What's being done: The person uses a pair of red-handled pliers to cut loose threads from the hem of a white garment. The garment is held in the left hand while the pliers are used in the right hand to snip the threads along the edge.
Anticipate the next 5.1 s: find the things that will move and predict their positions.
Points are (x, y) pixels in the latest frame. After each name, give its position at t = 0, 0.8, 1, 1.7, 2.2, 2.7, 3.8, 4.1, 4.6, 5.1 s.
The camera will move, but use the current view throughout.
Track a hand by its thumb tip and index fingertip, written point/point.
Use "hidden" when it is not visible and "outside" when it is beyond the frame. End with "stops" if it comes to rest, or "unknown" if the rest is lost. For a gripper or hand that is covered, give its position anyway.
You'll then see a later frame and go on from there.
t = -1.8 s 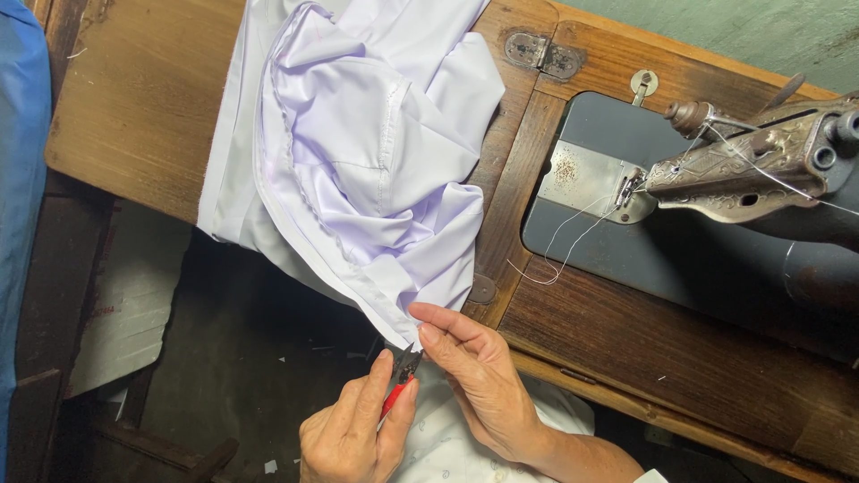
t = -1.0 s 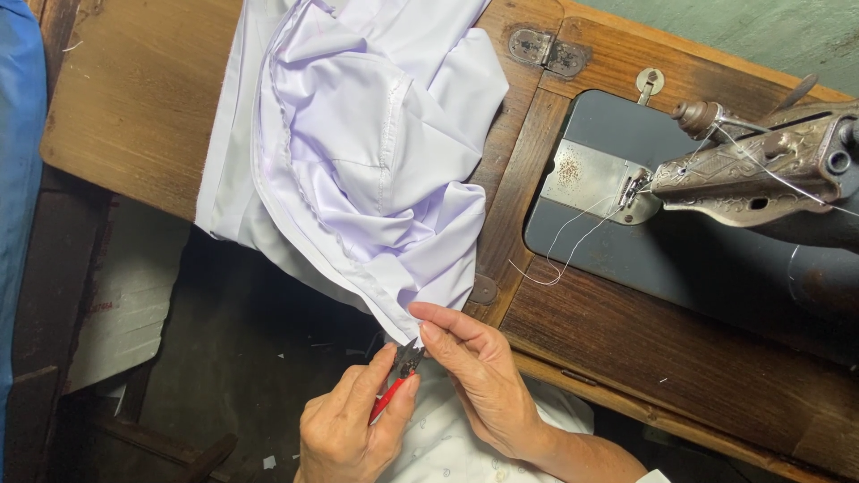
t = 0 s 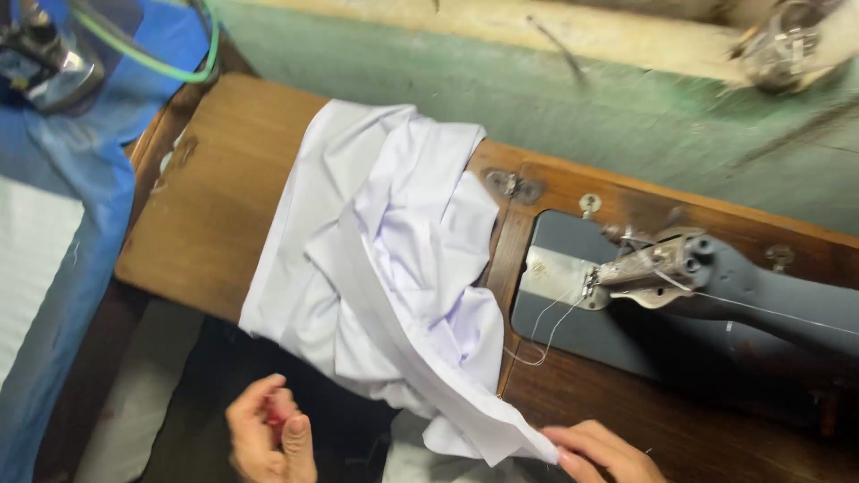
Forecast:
white garment: (389, 275) (367, 266) (368, 268) (388, 262) (387, 264) (385, 262) stops
red-handled thread snips: (274, 413) (298, 217) (290, 223) (318, 310) (307, 323) (328, 307) (321, 327) (325, 331) (307, 327) (340, 343)
left hand: (291, 409)/(280, 381) (324, 227)/(340, 225) (317, 236)/(331, 247) (358, 310)/(370, 302) (342, 319)/(364, 324) (358, 330)/(367, 324) (323, 313)/(336, 316) (344, 312)/(346, 330) (354, 329)/(357, 330) (311, 322)/(340, 316)
right hand: (562, 447)/(545, 424) (359, 320)/(367, 309) (363, 332)/(369, 333) (402, 353)/(396, 337) (402, 349)/(404, 362) (386, 352)/(386, 356) (396, 351)/(400, 369) (422, 337)/(420, 348) (400, 346)/(401, 357) (387, 358)/(386, 371)

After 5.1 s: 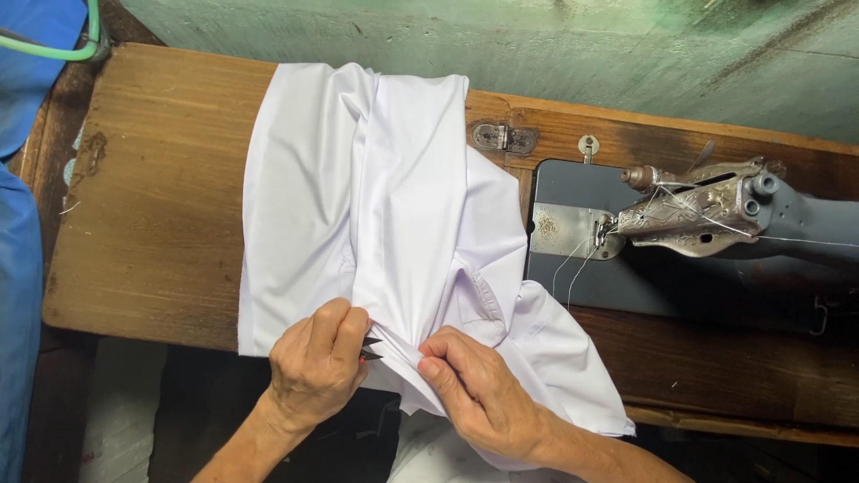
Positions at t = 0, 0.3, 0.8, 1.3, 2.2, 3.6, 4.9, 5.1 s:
red-handled thread snips: (362, 349) (358, 326) (349, 338) (355, 349) (334, 331) (344, 367) (415, 347) (416, 348)
left hand: (324, 332)/(356, 320) (346, 327)/(369, 313) (385, 341)/(387, 345) (394, 320)/(390, 327) (374, 315)/(381, 307) (360, 376)/(333, 322) (416, 354)/(398, 323) (417, 353)/(402, 320)
right hand: (426, 361)/(423, 372) (430, 345)/(430, 347) (417, 358)/(415, 356) (438, 355)/(443, 357) (442, 339)/(444, 347) (411, 309)/(397, 320) (431, 314)/(416, 307) (441, 307)/(420, 311)

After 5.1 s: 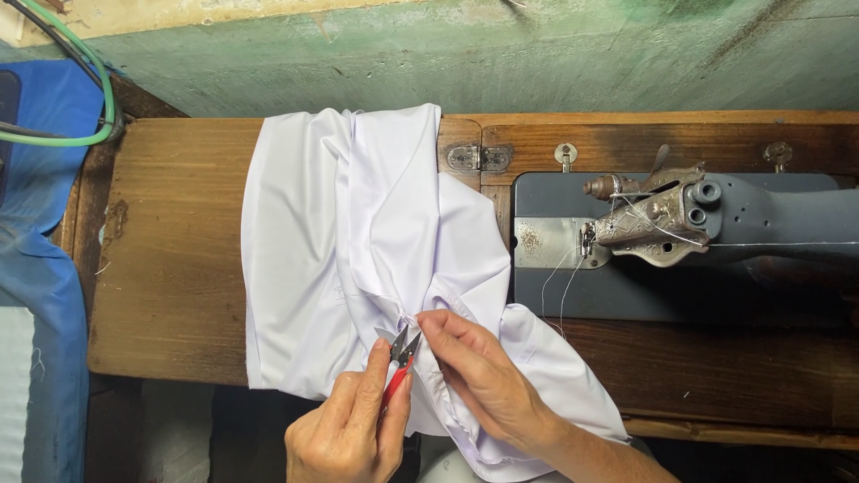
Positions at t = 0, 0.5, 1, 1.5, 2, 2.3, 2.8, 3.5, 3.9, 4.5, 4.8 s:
red-handled thread snips: (399, 368) (406, 367) (409, 370) (413, 374) (403, 371) (397, 366) (396, 358) (389, 356) (381, 360) (410, 374) (413, 376)
left hand: (402, 373)/(382, 342) (406, 373)/(390, 342) (411, 375)/(390, 348) (415, 379)/(393, 353) (410, 378)/(398, 351) (403, 375)/(393, 337) (401, 365)/(390, 331) (398, 362)/(388, 333) (393, 363)/(371, 338) (416, 379)/(391, 355) (419, 380)/(394, 356)
right hand: (425, 325)/(408, 331) (417, 305)/(431, 342) (422, 309)/(417, 346) (424, 311)/(422, 345) (425, 312)/(424, 345) (426, 310)/(423, 343) (426, 307)/(423, 339) (425, 302)/(424, 334) (424, 329)/(421, 307) (428, 318)/(420, 338) (428, 320)/(418, 340)

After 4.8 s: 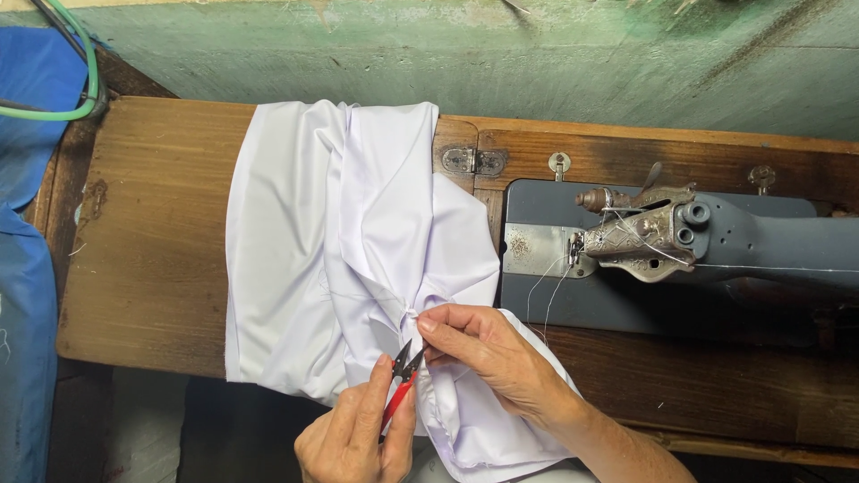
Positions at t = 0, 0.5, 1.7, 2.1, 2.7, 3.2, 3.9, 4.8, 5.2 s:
red-handled thread snips: (401, 381) (403, 387) (380, 366) (382, 377) (410, 385) (416, 377) (418, 385) stops
left hand: (407, 386)/(384, 361) (409, 394)/(384, 366) (392, 372)/(386, 343) (388, 383)/(376, 352) (415, 391)/(392, 367) (420, 384)/(397, 358) (427, 385)/(398, 364) (423, 388)/(397, 367) (421, 391)/(396, 369)
right hand: (420, 325)/(409, 345) (419, 330)/(411, 350) (420, 320)/(406, 336) (436, 310)/(417, 316) (428, 322)/(424, 338) (442, 310)/(422, 313) (435, 324)/(419, 312) stops

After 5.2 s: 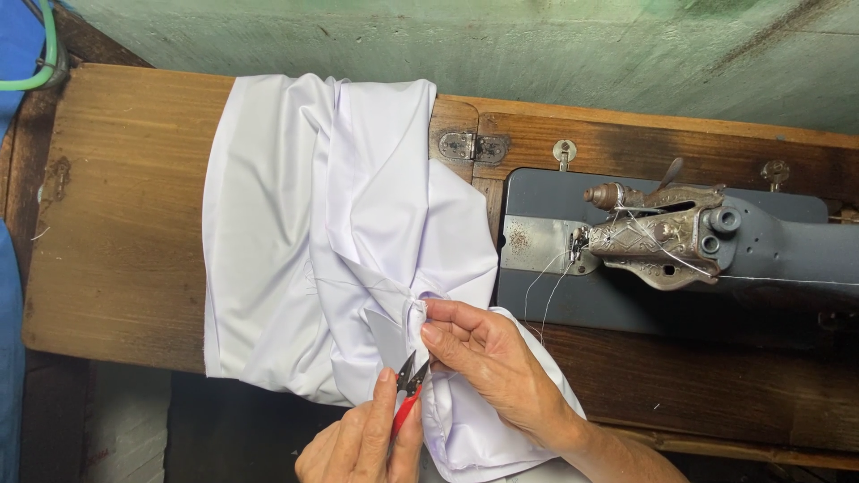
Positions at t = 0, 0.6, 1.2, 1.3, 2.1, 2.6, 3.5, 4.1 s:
red-handled thread snips: (408, 393) (408, 396) (406, 395) (406, 395) (401, 387) (398, 379) (391, 405) (418, 400)
left hand: (412, 395)/(386, 373) (412, 392)/(390, 373) (413, 394)/(387, 371) (412, 394)/(387, 371) (404, 387)/(392, 361) (403, 385)/(391, 354) (393, 406)/(375, 383) (421, 403)/(400, 379)
right hand: (425, 331)/(407, 311) (426, 333)/(408, 310) (422, 332)/(401, 327) (421, 331)/(399, 327) (426, 329)/(405, 312) (426, 328)/(405, 315) (423, 349)/(416, 343) (432, 342)/(423, 370)

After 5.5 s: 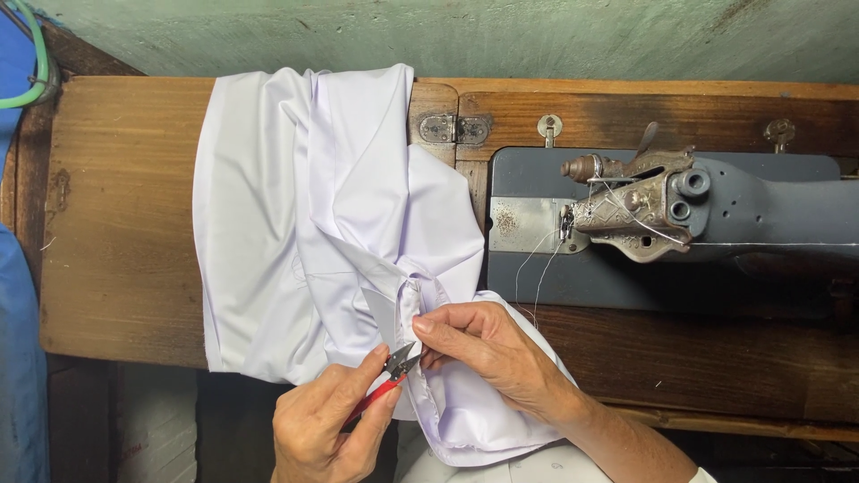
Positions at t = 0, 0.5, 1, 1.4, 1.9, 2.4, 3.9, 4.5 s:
red-handled thread snips: (389, 378) (381, 387) (407, 389) (415, 384) (417, 386) (418, 388) (365, 409) (363, 405)
left hand: (390, 386)/(383, 352) (386, 390)/(368, 364) (411, 395)/(392, 372) (423, 389)/(397, 367) (422, 388)/(398, 366) (424, 389)/(406, 365) (371, 406)/(342, 388) (370, 406)/(345, 381)
right hand: (415, 326)/(403, 353) (431, 325)/(418, 323) (427, 321)/(421, 326) (428, 320)/(422, 326) (428, 320)/(416, 327) (423, 323)/(416, 330) (373, 338)/(368, 309) (373, 334)/(368, 309)

